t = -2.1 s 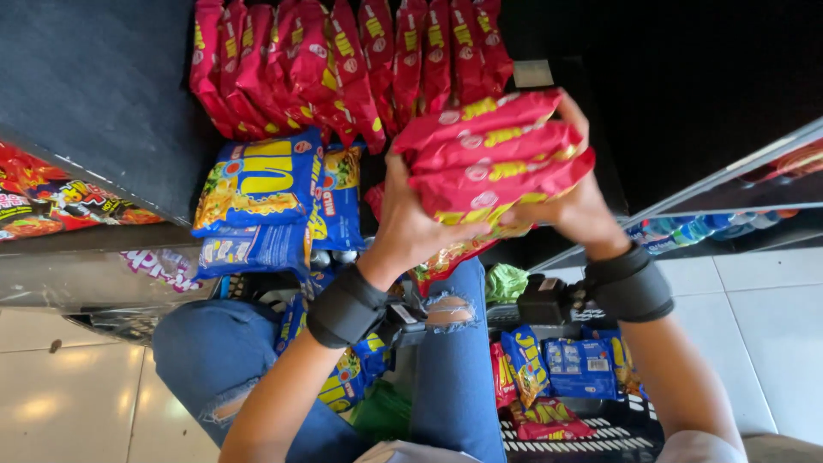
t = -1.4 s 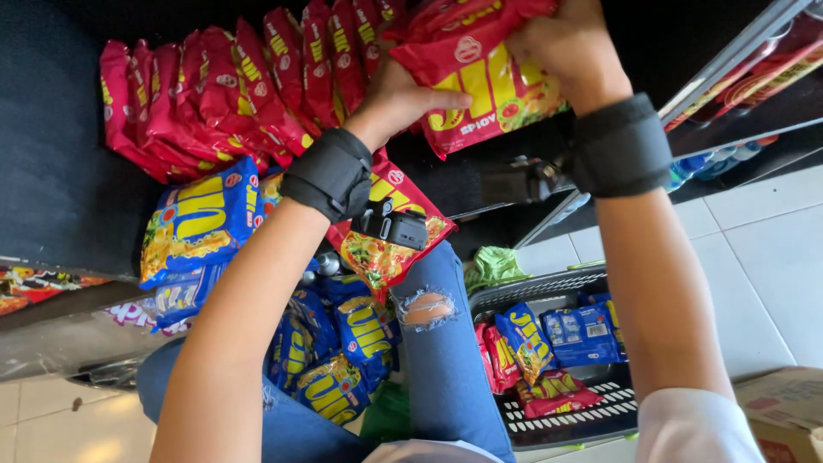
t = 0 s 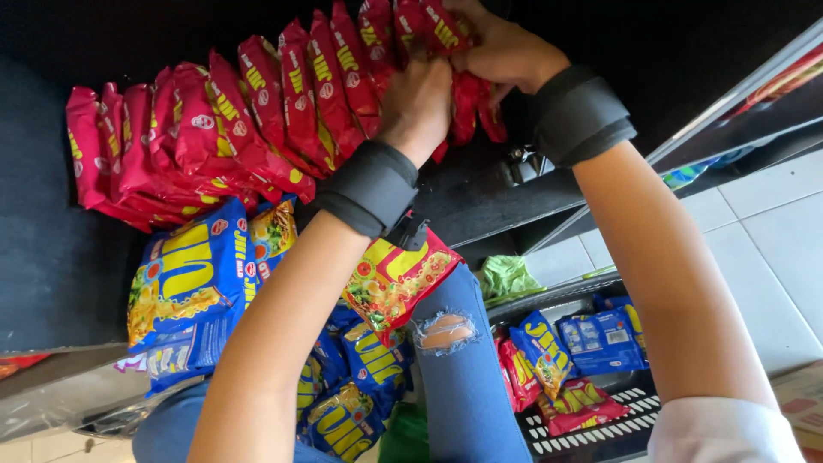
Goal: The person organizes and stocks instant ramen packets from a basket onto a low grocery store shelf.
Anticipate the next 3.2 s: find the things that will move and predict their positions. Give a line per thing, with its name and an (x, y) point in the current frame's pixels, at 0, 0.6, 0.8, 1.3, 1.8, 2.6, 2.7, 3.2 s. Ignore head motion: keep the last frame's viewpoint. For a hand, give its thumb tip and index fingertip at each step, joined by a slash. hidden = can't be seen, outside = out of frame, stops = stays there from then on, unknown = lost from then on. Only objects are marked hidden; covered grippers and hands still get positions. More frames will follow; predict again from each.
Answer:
bunch of red Jin ramen packets: (453, 71) (453, 95) (442, 106) (421, 88) (421, 88) (421, 88) (421, 88) hidden
red Jin Spicy ramen packet: (396, 277) (396, 277) (396, 277) (396, 277) (394, 235) (529, 130) (551, 122) (536, 72)
left hand: (440, 86)/(441, 82) (439, 119)/(443, 38) (435, 129)/(434, 40) (413, 237)/(369, 148) (412, 247)/(369, 169) (526, 122)/(502, 60) (559, 140)/(527, 62) (490, 106)/(509, 37)
right hand: (449, 64)/(447, 4) (459, 58)/(450, 29) (453, 53)/(455, 42) (420, 208)/(418, 154) (427, 237)/(420, 171) (507, 72)/(502, 67) (535, 70)/(542, 61) (569, 35)/(574, 16)

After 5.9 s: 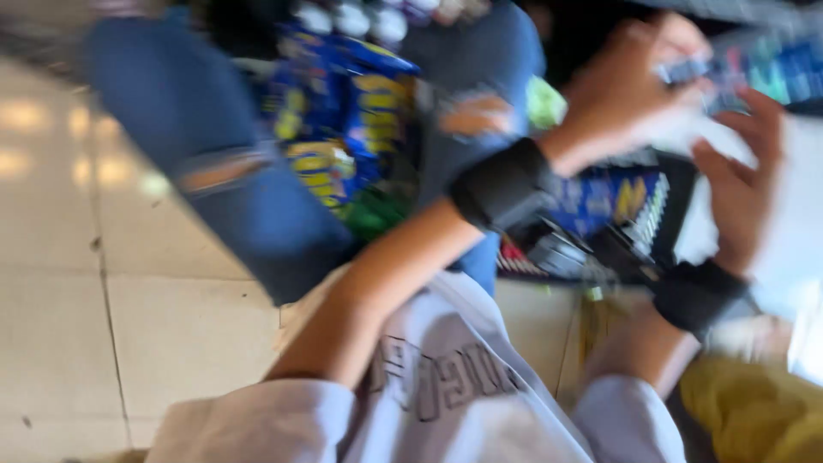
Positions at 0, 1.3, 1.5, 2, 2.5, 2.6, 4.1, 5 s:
red Jin Spicy ramen packet: hidden hidden hidden (569, 308) (606, 303) (607, 306) outside outside
red Jin Spicy ramen packet: hidden hidden hidden hidden (569, 246) (571, 249) hidden (725, 111)
left hand: (702, 86)/(692, 49) (543, 237)/(535, 223) (516, 245)/(514, 229) (508, 255)/(506, 249) (556, 270)/(572, 243) (558, 271)/(573, 246) unknown
right hand: (674, 165)/(720, 125) (544, 299)/(534, 297) (543, 287)/(535, 282) (532, 304)/(522, 300) (575, 306)/(566, 297) (577, 307)/(569, 298) outside outside

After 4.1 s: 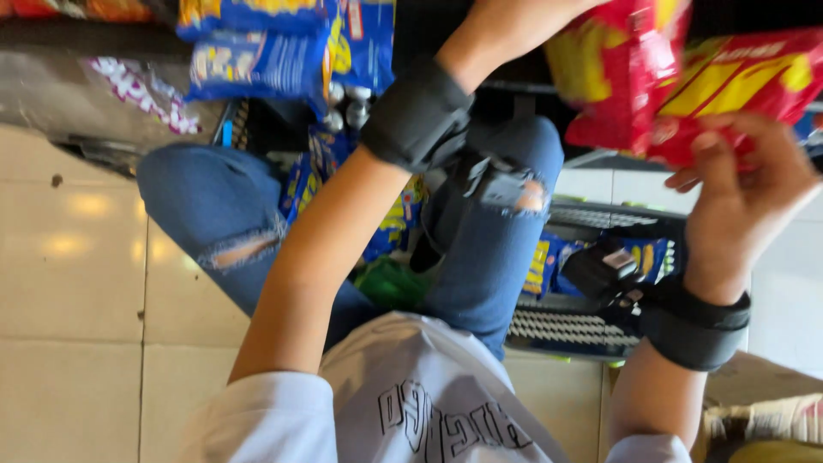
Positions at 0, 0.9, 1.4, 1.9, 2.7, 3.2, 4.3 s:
red Jin Spicy ramen packet: (736, 93) (682, 52) (702, 54) (697, 45) outside outside outside
right hand: (720, 133)/(717, 124) (672, 102)/(700, 82) (702, 109)/(774, 95) (731, 71)/(710, 37) outside outside outside

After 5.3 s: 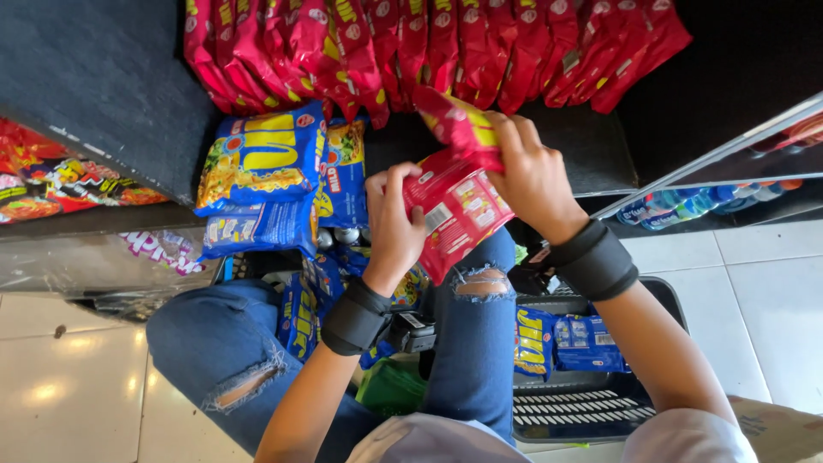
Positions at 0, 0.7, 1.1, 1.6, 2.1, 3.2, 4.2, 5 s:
red Jin Spicy ramen packet: (460, 126) (488, 179) (510, 145) (522, 141) (602, 150) (540, 92) (543, 87) hidden
left hand: (414, 208)/(416, 170) (464, 171)/(446, 124) (477, 171)/(454, 98) (504, 157)/(483, 94) (615, 170)/(606, 94) (521, 76)/(548, 61) (520, 62)/(559, 29) (481, 71)/(504, 25)
right hand: (488, 170)/(494, 114) (527, 220)/(527, 188) (545, 234)/(606, 122) (553, 158)/(573, 123) (559, 204)/(596, 115) (535, 50)/(547, 31) (557, 93)/(562, 50) (553, 98)/(561, 32)

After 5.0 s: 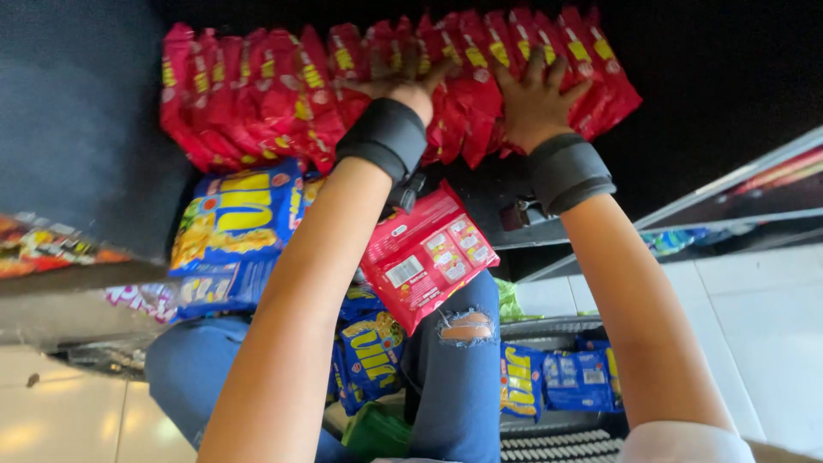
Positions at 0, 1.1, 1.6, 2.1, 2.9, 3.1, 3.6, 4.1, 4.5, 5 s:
blue Jin Mild ramen packet: (239, 216) (239, 216) (239, 216) (239, 216) (232, 222) (237, 216) (252, 213) (251, 215) (259, 223) (229, 216)
blue Jin Mild ramen packet: (221, 286) (221, 286) (221, 286) (221, 286) (242, 291) (250, 285) (273, 279) (279, 272) (282, 251) (282, 251)
blue Jin Mild ramen packet: (305, 205) (305, 205) (305, 205) (305, 205) (305, 205) (302, 221) (315, 216) (355, 188) (372, 202) (395, 225)
left hand: (428, 101)/(446, 60) (263, 65)/(269, 17) (255, 59)/(269, 39) (249, 246)/(214, 221) (205, 253)/(216, 253) (212, 251)/(226, 248) (222, 259)/(229, 248) (247, 261)/(230, 252) (288, 289)/(244, 261) (236, 259)/(187, 219)
right hand: (501, 121)/(500, 62) (338, 137)/(316, 64) (345, 132)/(316, 52) (277, 251)/(268, 195) (284, 272)/(289, 221) (292, 260)/(309, 206) (317, 237)/(323, 226) (399, 222)/(410, 221) (424, 250)/(435, 247) (446, 270)/(459, 267)

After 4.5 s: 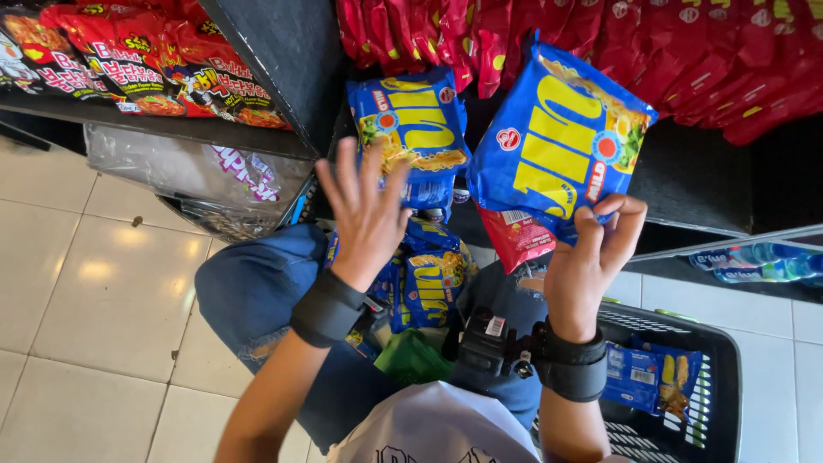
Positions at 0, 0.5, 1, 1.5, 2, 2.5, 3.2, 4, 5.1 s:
blue Jin Mild ramen packet: (408, 125) (388, 107) (356, 156) (356, 172) (303, 180) (314, 293) (323, 220) hidden hidden
blue Jin Mild ramen packet: (424, 189) (424, 189) (424, 189) (424, 189) (424, 189) (424, 189) (424, 189) (424, 189) (398, 106)
blue Jin Mild ramen packet: (559, 139) (578, 171) (442, 171) (455, 193) (429, 210) (409, 234) (410, 284) (427, 264) (271, 249)
left hand: (405, 203)/(387, 158) (378, 154)/(356, 95) (356, 194)/(340, 171) (376, 197)/(355, 173) (311, 201)/(306, 165) (316, 235)/(316, 212) (319, 304)/(333, 256) (400, 306)/(361, 198) (284, 280)/(202, 253)
right hand: (586, 211)/(604, 212) (606, 240)/(626, 241) (469, 216)/(485, 219) (486, 214)/(503, 203) (514, 232)/(532, 191) (473, 243)/(497, 221) (458, 246)/(481, 203) (445, 271)/(502, 180) (424, 138)/(420, 105)

